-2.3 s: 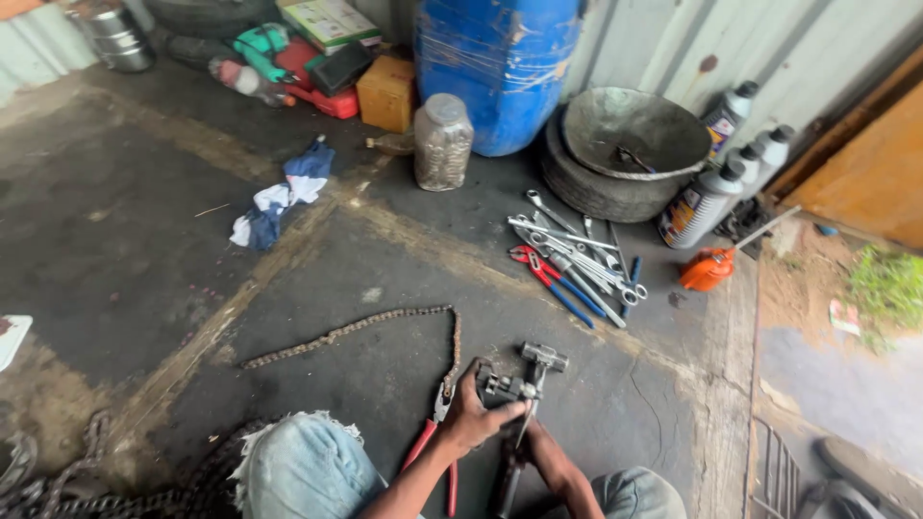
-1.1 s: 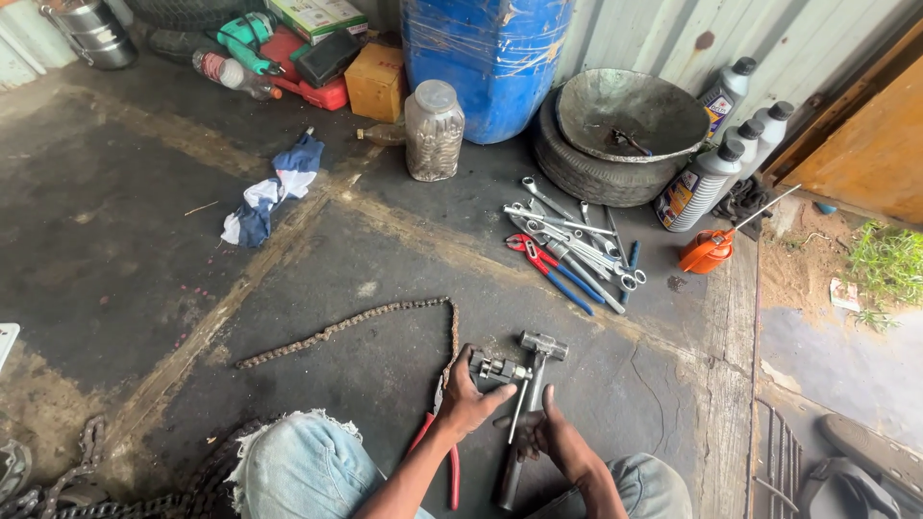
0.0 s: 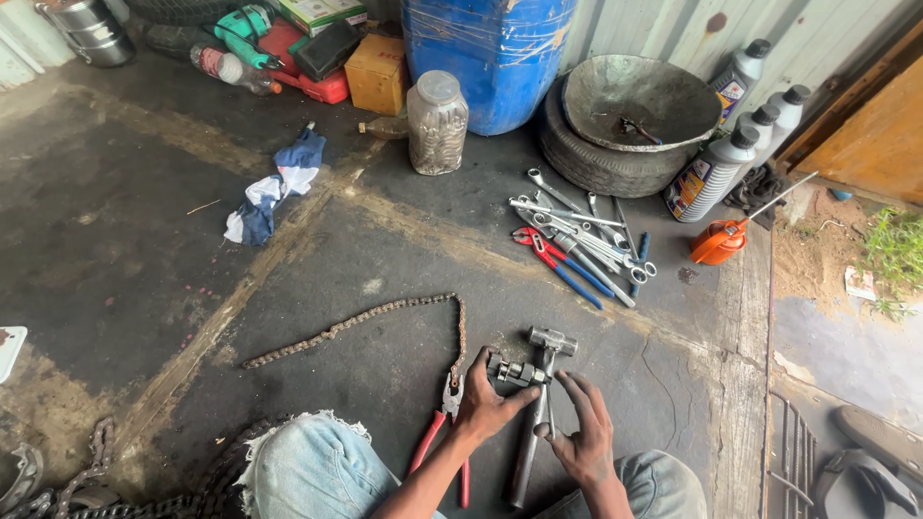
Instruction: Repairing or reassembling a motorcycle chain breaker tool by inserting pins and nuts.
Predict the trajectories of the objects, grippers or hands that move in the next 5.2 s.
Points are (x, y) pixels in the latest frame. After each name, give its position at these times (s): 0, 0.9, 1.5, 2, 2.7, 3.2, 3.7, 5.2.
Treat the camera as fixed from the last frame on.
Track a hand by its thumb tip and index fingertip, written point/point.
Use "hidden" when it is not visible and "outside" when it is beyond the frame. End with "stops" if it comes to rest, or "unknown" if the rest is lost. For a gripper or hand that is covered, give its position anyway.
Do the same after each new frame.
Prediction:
metal chain breaker tool: (518, 373) (536, 398) (531, 392) (531, 394) (534, 434) (548, 449) (550, 446) (527, 410)
left hand: (536, 395)/(486, 350) (555, 422)/(527, 378) (549, 419)/(527, 390) (535, 416)/(506, 365) (538, 459)/(528, 408) (553, 499)/(518, 403) (572, 484)/(537, 423) (550, 434)/(529, 406)
right hand: (533, 425)/(559, 383) (622, 399)/(566, 399) (584, 395)/(612, 364) (542, 432)/(566, 378) (572, 439)/(585, 423) (599, 437)/(598, 435) (568, 429)/(588, 431) (595, 395)/(534, 398)

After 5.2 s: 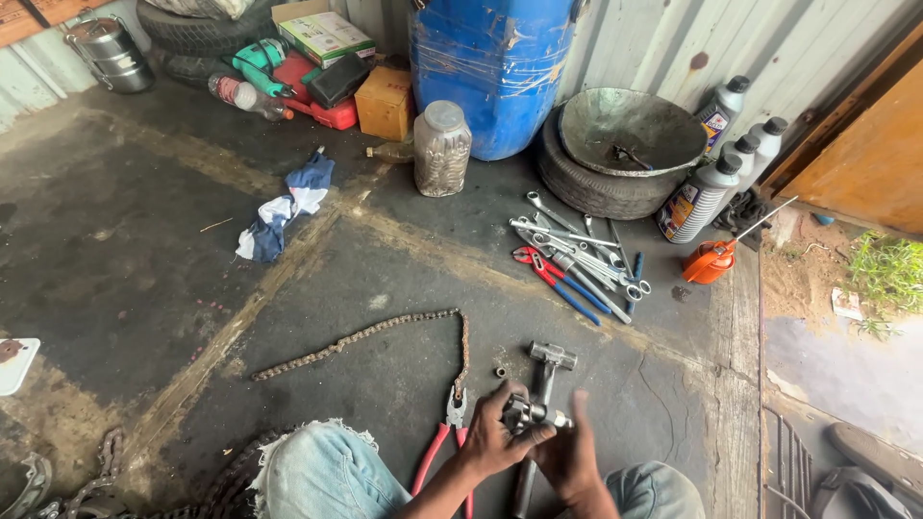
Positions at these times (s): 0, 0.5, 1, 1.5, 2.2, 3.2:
metal chain breaker tool: (529, 414) (557, 442) (547, 481) (536, 469) (526, 477) (528, 468)
left hand: (552, 434)/(531, 408) (551, 438)/(547, 429) outside/(538, 457) (558, 502)/(525, 443) (555, 509)/(519, 452) (562, 488)/(517, 472)
right hand: (594, 399)/(536, 403) (566, 424)/(554, 433) (545, 438)/(535, 440) (539, 421)/(525, 436) (532, 430)/(518, 444) (566, 431)/(530, 444)

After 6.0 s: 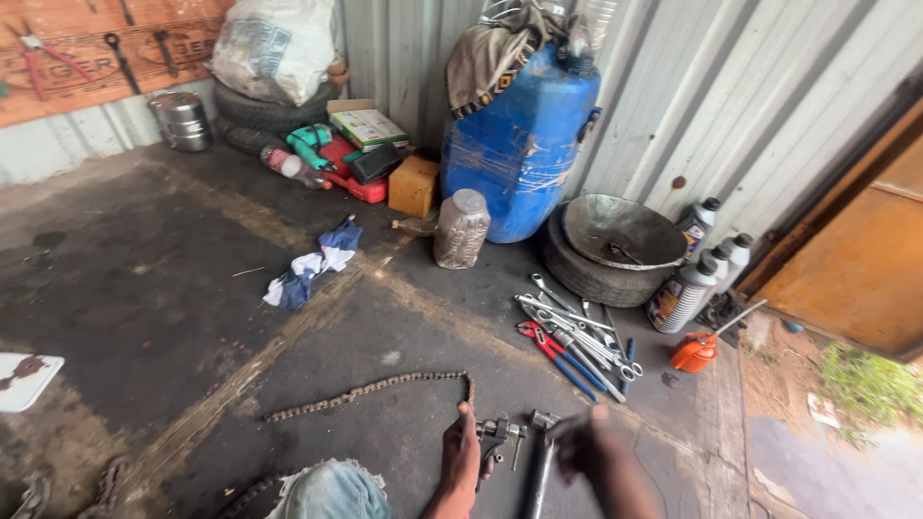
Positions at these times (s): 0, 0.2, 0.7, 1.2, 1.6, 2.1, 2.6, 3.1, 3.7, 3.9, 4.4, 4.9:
metal chain breaker tool: (500, 430) (507, 428) (515, 447) (532, 476) (515, 460) (499, 445) (507, 451) (521, 463) (516, 458) (504, 451) stops
left hand: (465, 402)/(487, 439) (517, 437)/(503, 436) (521, 455)/(502, 455) (539, 493)/(507, 469) (528, 481)/(488, 457) (519, 459)/(473, 456) (534, 465)/(507, 461) (543, 485)/(514, 466) (532, 475)/(505, 458) (516, 469)/(467, 454) (526, 464)/(494, 464) (533, 470)/(508, 467)

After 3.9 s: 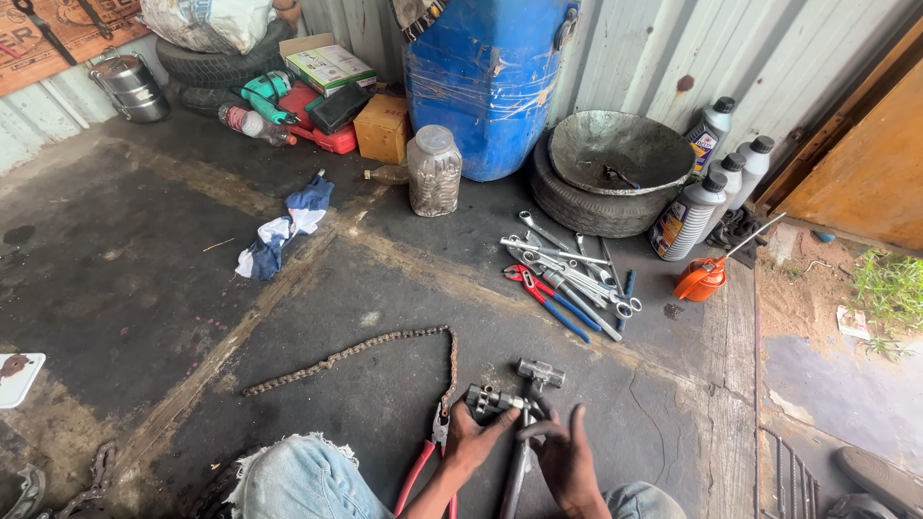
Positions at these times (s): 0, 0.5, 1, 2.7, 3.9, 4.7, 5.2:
metal chain breaker tool: (495, 401) (494, 399) (498, 403) (525, 433) (501, 420) (476, 400) (498, 421)
left hand: (511, 416)/(465, 403) (513, 414)/(488, 413) (520, 420)/(500, 416) (518, 486)/(494, 424) (520, 435)/(487, 432) (496, 413)/(472, 416) (517, 443)/(477, 429)
right hand: (587, 409)/(528, 434) (562, 407)/(526, 404) (560, 406)/(522, 419) (543, 424)/(530, 432) (584, 390)/(534, 386) (535, 411)/(508, 421) (584, 399)/(535, 399)

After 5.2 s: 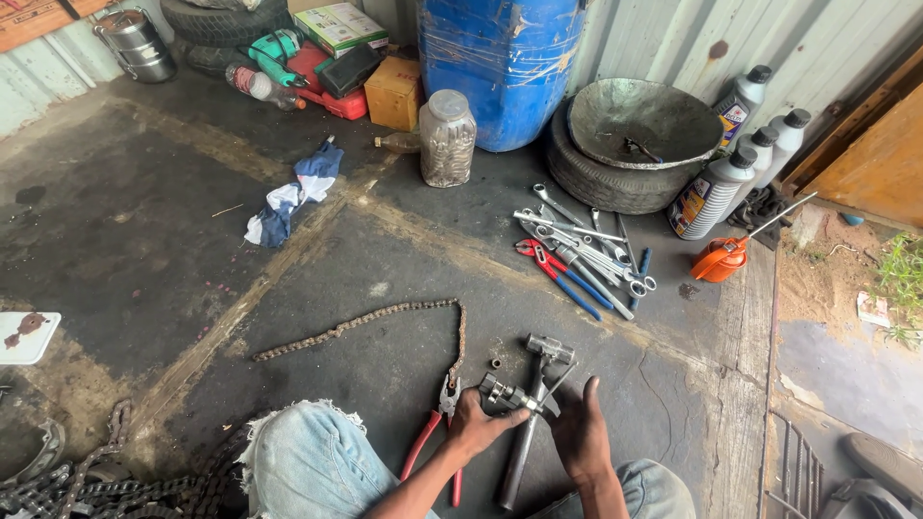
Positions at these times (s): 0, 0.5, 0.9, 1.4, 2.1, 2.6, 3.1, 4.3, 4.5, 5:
metal chain breaker tool: (508, 395) (488, 378) (491, 381) (508, 393) (496, 383) (488, 375) (500, 388) stops
left hand: (526, 417)/(486, 401) (510, 395)/(465, 388) (515, 400)/(500, 395) (527, 414)/(517, 406) (515, 402)/(467, 381) (511, 390)/(489, 391) (523, 408)/(509, 405) (521, 404)/(512, 404) (524, 406)/(515, 404) (518, 400)/(497, 415)
right hand: (597, 378)/(545, 375) (565, 387)/(516, 392) (555, 386)/(524, 395) (594, 379)/(543, 380) (584, 384)/(520, 395) (557, 385)/(507, 418) (583, 379)/(534, 385) (579, 383)/(526, 390) (590, 380)/(527, 383) (600, 382)/(534, 380)

